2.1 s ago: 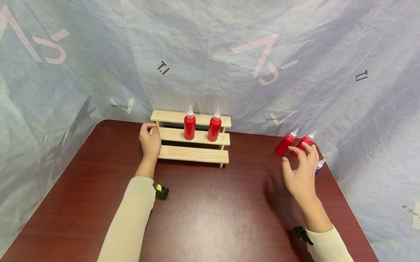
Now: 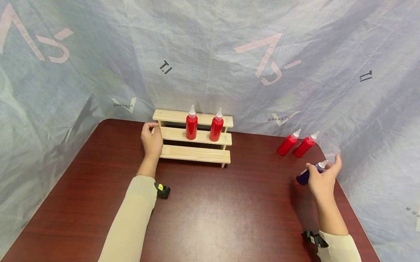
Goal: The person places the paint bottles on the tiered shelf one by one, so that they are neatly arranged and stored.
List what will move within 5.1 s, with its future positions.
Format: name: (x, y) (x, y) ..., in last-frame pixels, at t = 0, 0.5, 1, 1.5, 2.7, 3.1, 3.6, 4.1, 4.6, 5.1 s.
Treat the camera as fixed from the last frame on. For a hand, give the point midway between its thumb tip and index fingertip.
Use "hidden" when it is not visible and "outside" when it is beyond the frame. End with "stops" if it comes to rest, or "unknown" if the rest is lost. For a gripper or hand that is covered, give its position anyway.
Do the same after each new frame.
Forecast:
blue paint bottle with white nozzle cap: (310, 173) (311, 173) (310, 174) (309, 174) (302, 172) (299, 173) (293, 171) (287, 170) (281, 169) (277, 167)
right hand: (327, 158) (319, 164) (321, 164) (321, 165) (314, 162) (307, 160) (299, 158) (294, 157) (288, 156) (285, 155)

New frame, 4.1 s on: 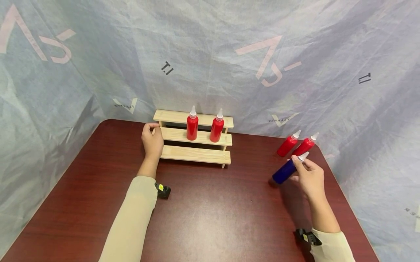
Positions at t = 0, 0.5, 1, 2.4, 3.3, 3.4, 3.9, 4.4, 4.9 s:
blue paint bottle with white nozzle cap: (287, 170) (281, 169) (278, 167) (264, 164) (256, 161) (255, 161) (250, 160) stops
right hand: (294, 158) (288, 157) (285, 156) (271, 151) (263, 149) (263, 148) (258, 147) (255, 147) (253, 147)

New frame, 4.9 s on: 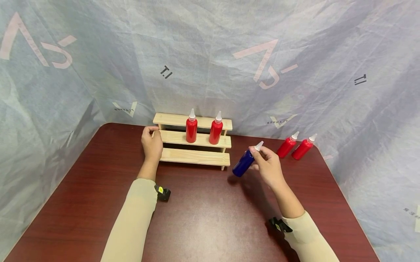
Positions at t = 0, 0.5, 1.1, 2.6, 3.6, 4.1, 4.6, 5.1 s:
blue paint bottle with white nozzle cap: (246, 161) (245, 161) (240, 160) (226, 160) (215, 158) (209, 157) (204, 155) (199, 154)
right hand: (252, 149) (250, 149) (246, 148) (230, 149) (216, 148) (211, 146) (207, 146) (202, 145)

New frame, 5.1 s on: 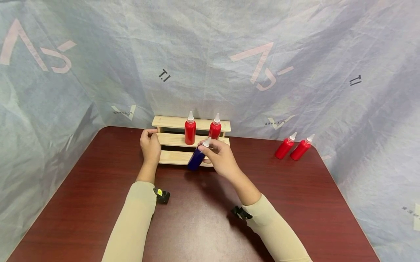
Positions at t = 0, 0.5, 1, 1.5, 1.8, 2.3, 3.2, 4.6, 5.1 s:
blue paint bottle with white nozzle cap: (198, 156) (194, 155) (190, 152) (185, 150) (183, 149) (179, 146) (174, 139) (167, 135) (167, 128)
right hand: (201, 147) (197, 147) (193, 146) (186, 143) (185, 142) (180, 139) (172, 136) (163, 129) (167, 124)

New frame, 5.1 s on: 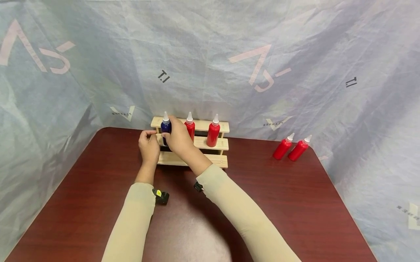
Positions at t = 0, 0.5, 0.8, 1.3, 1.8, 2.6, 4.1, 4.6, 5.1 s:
right hand: (166, 125) (166, 122) (166, 122) (166, 121) (168, 126) (176, 135) (196, 143) (200, 145) (206, 145)

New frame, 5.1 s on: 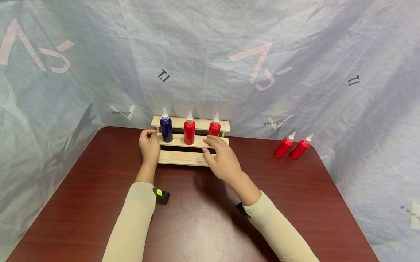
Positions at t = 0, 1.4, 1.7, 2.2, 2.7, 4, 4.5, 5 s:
right hand: (206, 145) (223, 143) (229, 140) (242, 134) (251, 131) (269, 129) (273, 131) (285, 129)

